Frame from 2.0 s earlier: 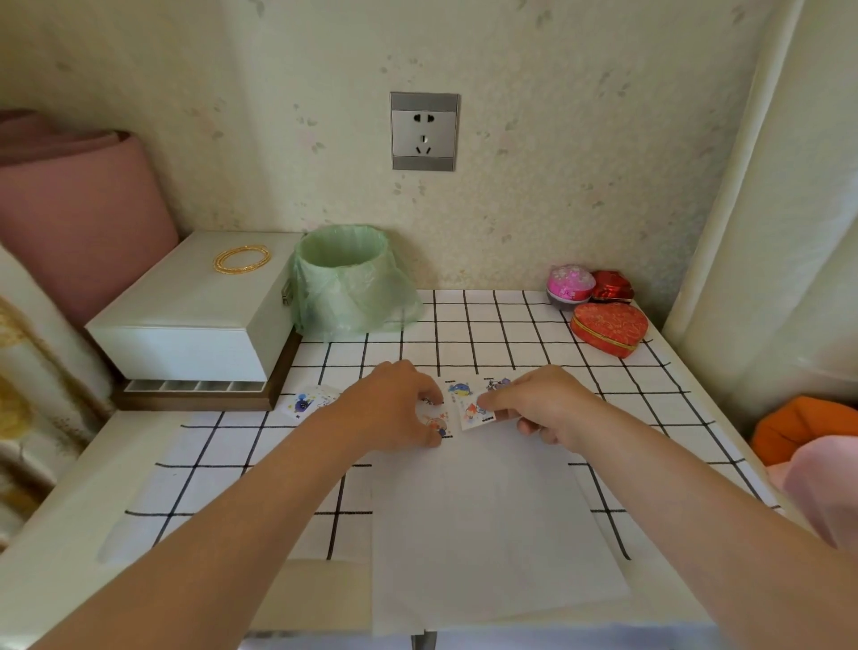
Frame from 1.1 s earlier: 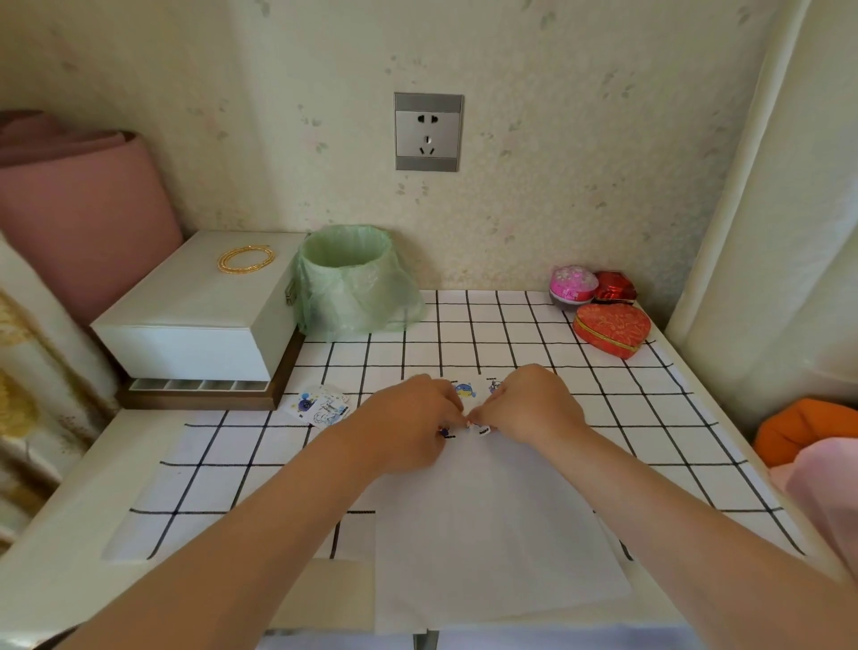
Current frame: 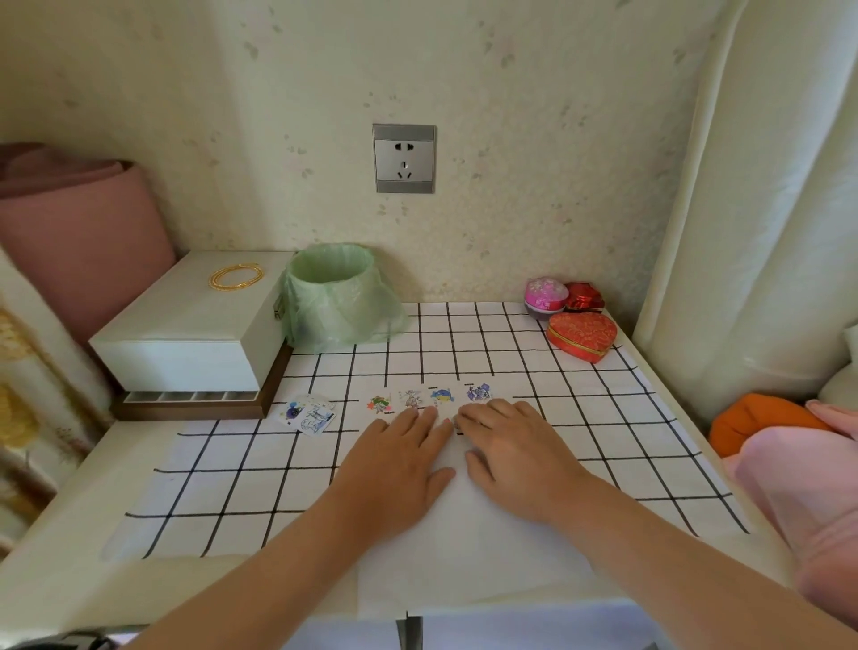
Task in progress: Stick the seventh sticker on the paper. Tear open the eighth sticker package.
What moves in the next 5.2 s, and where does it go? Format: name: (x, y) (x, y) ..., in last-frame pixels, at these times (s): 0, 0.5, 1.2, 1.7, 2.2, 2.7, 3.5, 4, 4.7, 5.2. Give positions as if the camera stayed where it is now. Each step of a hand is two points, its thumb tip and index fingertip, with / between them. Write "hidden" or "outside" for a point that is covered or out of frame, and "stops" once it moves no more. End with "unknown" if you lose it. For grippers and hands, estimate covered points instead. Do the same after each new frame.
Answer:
left hand: (441, 474)/(427, 446) (452, 472)/(424, 445) (428, 456)/(404, 398) (411, 458)/(399, 404) (409, 470)/(396, 407) (427, 457)/(419, 400) (461, 459)/(446, 401) (419, 454)/(399, 397) (317, 421)/(320, 384) (299, 431)/(309, 427)
right hand: (472, 452)/(466, 431) (479, 461)/(456, 412) (433, 464)/(427, 422) (430, 461)/(422, 404) (424, 464)/(423, 406) (432, 461)/(430, 398) (452, 462)/(457, 398) (435, 460)/(467, 397) (375, 433)/(364, 391) (303, 434)/(316, 415)

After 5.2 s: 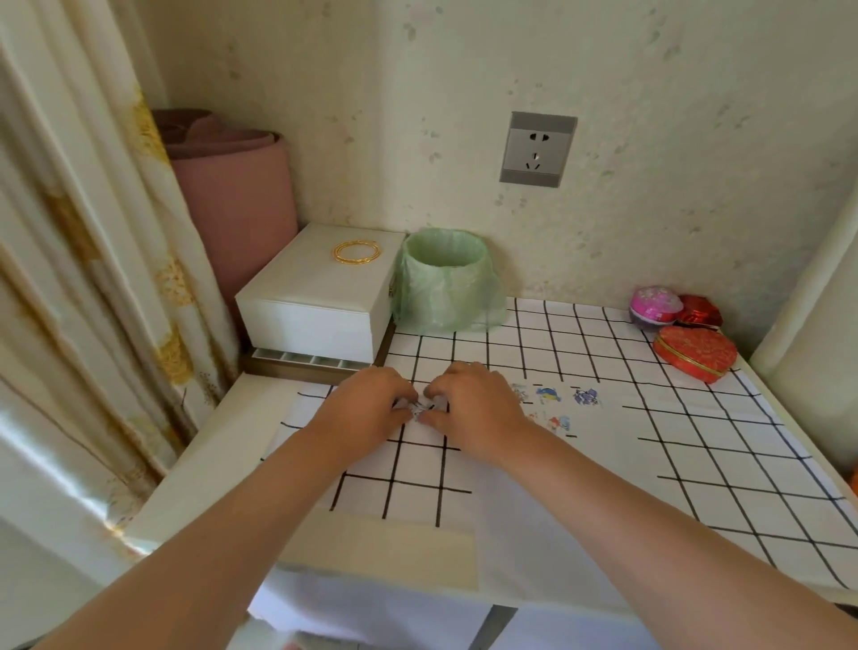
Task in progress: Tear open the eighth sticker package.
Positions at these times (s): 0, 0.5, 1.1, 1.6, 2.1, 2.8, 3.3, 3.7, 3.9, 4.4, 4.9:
white sticker with blue line drawing: (421, 405) (424, 399) (509, 381) (545, 380) (560, 383) (562, 380) (565, 381) (566, 384) (565, 377) (579, 361) (555, 351)
left hand: (410, 407)/(417, 405) (426, 387)/(426, 386) (503, 364)/(508, 366) (548, 356)/(546, 368) (563, 367)/(560, 370) (564, 365)/(562, 369) (566, 369)/(567, 373) (569, 372)/(567, 377) (569, 362)/(567, 368) (562, 354)/(565, 360) (545, 349)/(548, 354)
right hand: (416, 411)/(424, 394) (428, 396)/(430, 399) (519, 379)/(512, 386) (551, 378)/(549, 376) (563, 370)/(557, 375) (572, 363)/(564, 375) (571, 366)/(568, 378) (574, 371)/(570, 383) (574, 361)/(566, 378) (573, 351)/(566, 367) (552, 349)/(541, 358)

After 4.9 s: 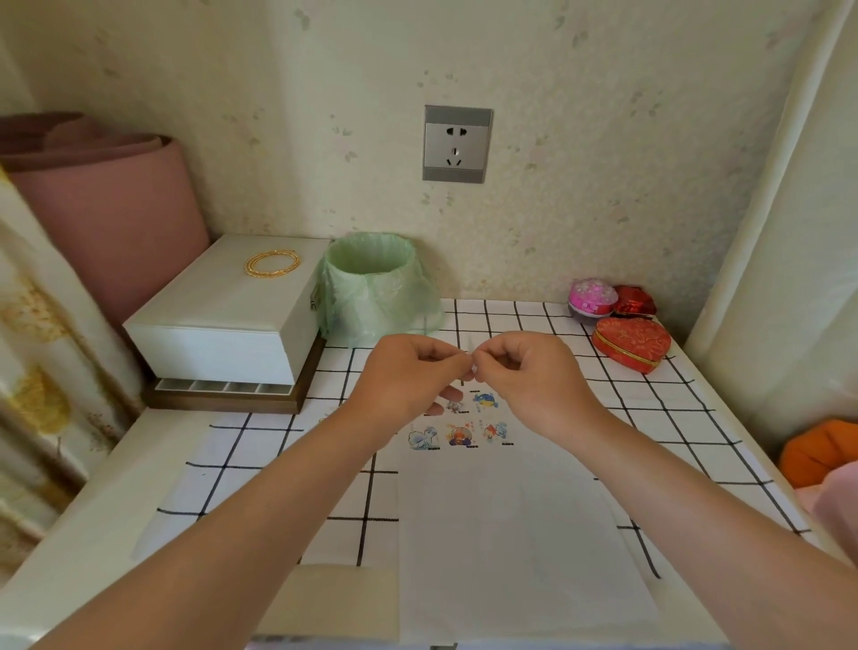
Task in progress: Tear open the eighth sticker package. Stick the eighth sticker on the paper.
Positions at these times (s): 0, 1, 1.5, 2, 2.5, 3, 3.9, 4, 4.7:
white sticker with blue line drawing: (471, 362) (306, 303) (307, 301) (402, 364) (478, 363) (511, 368) (539, 403) (538, 413) (532, 432)
left hand: (468, 358)/(472, 363) (301, 318)/(310, 324) (303, 311)/(313, 321) (398, 348)/(408, 356) (460, 348)/(468, 368) (487, 365)/(490, 375) (514, 430)/(504, 388) (517, 459)/(503, 397) (511, 458)/(501, 394)
right hand: (476, 356)/(465, 367) (384, 283)/(373, 291) (376, 254)/(376, 251) (421, 365)/(422, 350) (485, 361)/(490, 363) (520, 362)/(521, 364) (552, 402)/(550, 402) (550, 412)/(550, 411) (530, 422)/(537, 428)

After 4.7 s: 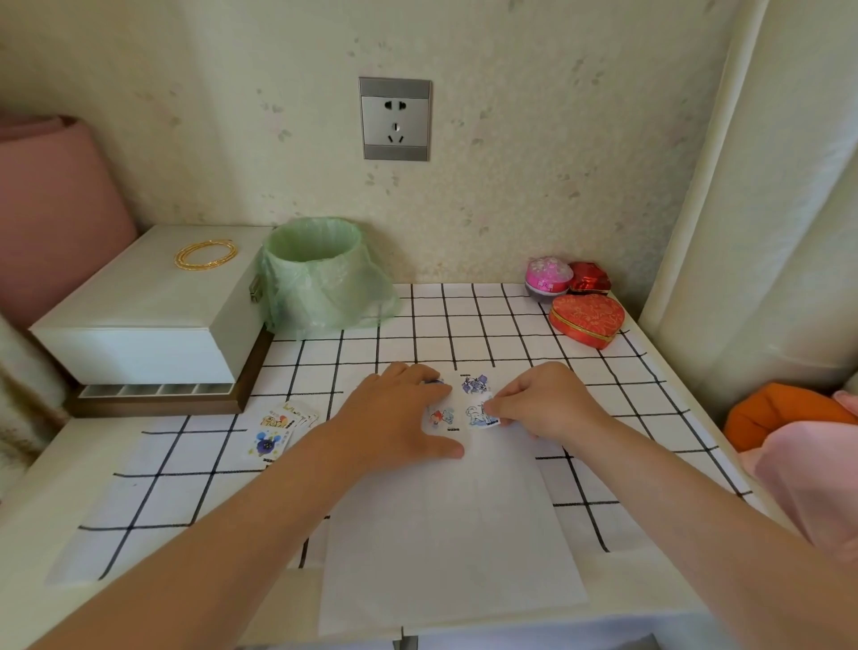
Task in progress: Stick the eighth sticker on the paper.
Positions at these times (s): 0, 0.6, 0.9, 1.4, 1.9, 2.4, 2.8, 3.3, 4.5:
left hand: (464, 444)/(454, 379) (462, 442)/(479, 397) (461, 446)/(471, 407) (476, 461)/(478, 407) (469, 471)/(464, 429) (483, 459)/(451, 382) (468, 454)/(453, 383) (470, 458)/(469, 396) (477, 460)/(490, 415)
right hand: (484, 406)/(491, 411) (483, 414)/(493, 414) (484, 409)/(503, 404) (492, 426)/(483, 407) (499, 434)/(495, 407) (504, 448)/(486, 393) (478, 450)/(474, 389) (480, 454)/(479, 386) (488, 390)/(487, 394)

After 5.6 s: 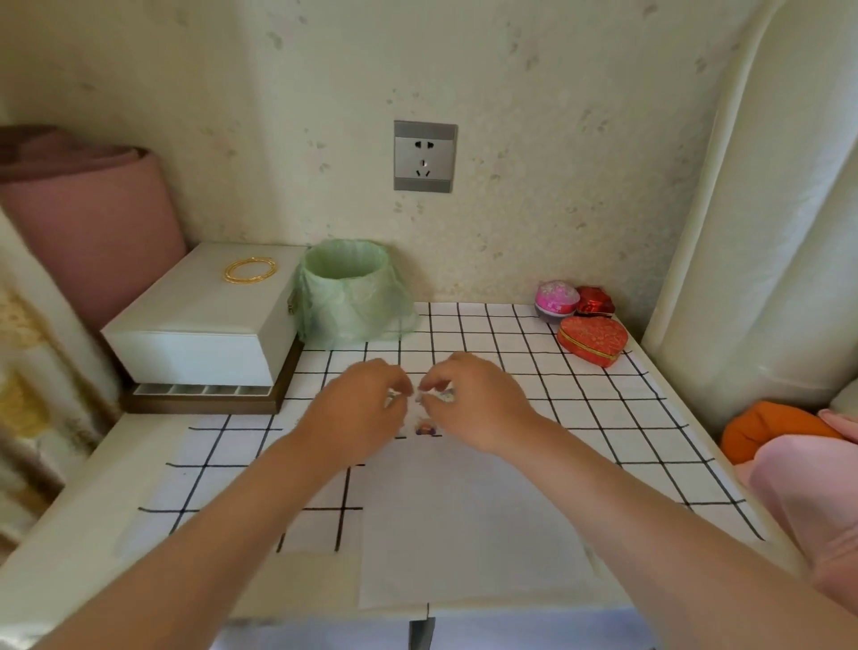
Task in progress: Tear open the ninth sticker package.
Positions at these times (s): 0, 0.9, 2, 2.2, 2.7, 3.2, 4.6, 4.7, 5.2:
sticker with dark-blue cartoon figure: hidden (287, 445) (362, 370) (379, 375) (405, 377) (399, 369) (402, 362) stops
left hand: (402, 392)/(414, 389) (288, 450)/(297, 422) (363, 362)/(365, 362) (391, 366)/(378, 375) (412, 358)/(410, 362) (402, 356)/(405, 354) (409, 351)/(413, 348) (409, 352)/(412, 347) (413, 357)/(417, 349)
right hand: (422, 394)/(419, 386) (283, 459)/(300, 419) (382, 361)/(379, 362) (397, 369)/(396, 366) (419, 367)/(419, 370) (415, 355)/(410, 361) (426, 347)/(417, 360) (425, 349)/(417, 361) (432, 353)/(426, 373)

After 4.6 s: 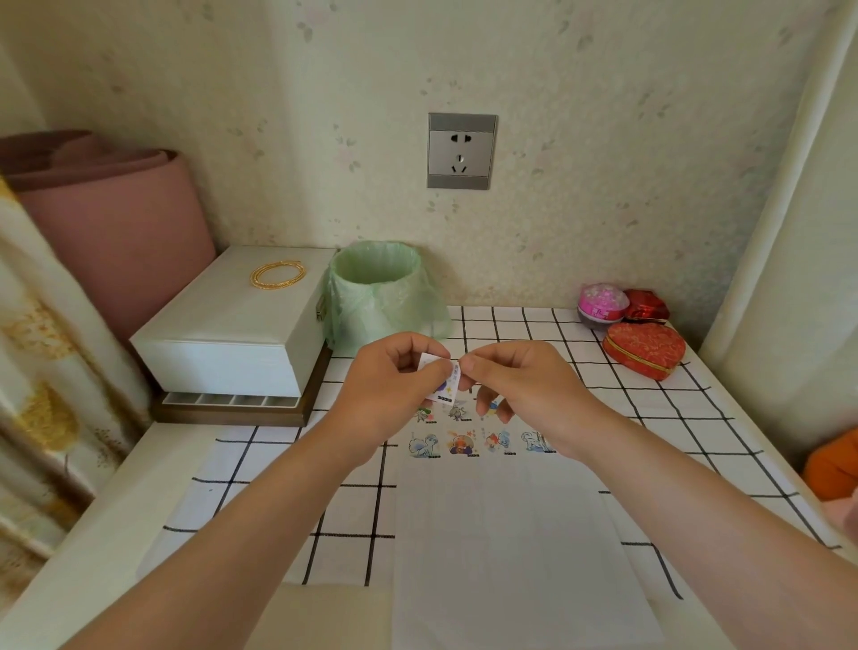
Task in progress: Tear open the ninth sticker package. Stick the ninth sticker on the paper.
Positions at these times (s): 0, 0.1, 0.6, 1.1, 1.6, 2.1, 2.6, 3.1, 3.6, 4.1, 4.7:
sticker with dark-blue cartoon figure: (440, 379) (440, 380) (446, 379) (447, 376) (465, 371) (461, 368) (434, 364) (341, 322) (337, 320) (409, 400) (440, 396)
white sticker backing paper: hidden hidden hidden hidden hidden hidden (443, 362) (386, 263) hidden hidden hidden
left hand: (446, 366)/(451, 362) (446, 367)/(449, 361) (450, 372)/(455, 364) (450, 362)/(455, 355) (454, 359)/(452, 364) (458, 366)/(456, 374) (422, 361)/(424, 369) (318, 328)/(326, 339) (316, 326)/(325, 337) (397, 390)/(407, 400) (427, 367)/(423, 415)
right hand: (465, 362)/(455, 375) (464, 363)/(455, 377) (472, 368)/(465, 391) (472, 360)/(460, 379) (475, 355)/(465, 372) (467, 360)/(464, 372) (454, 359)/(447, 365) (401, 275)/(395, 274) (368, 273)/(359, 268) (428, 393)/(427, 396) (456, 392)/(456, 399)

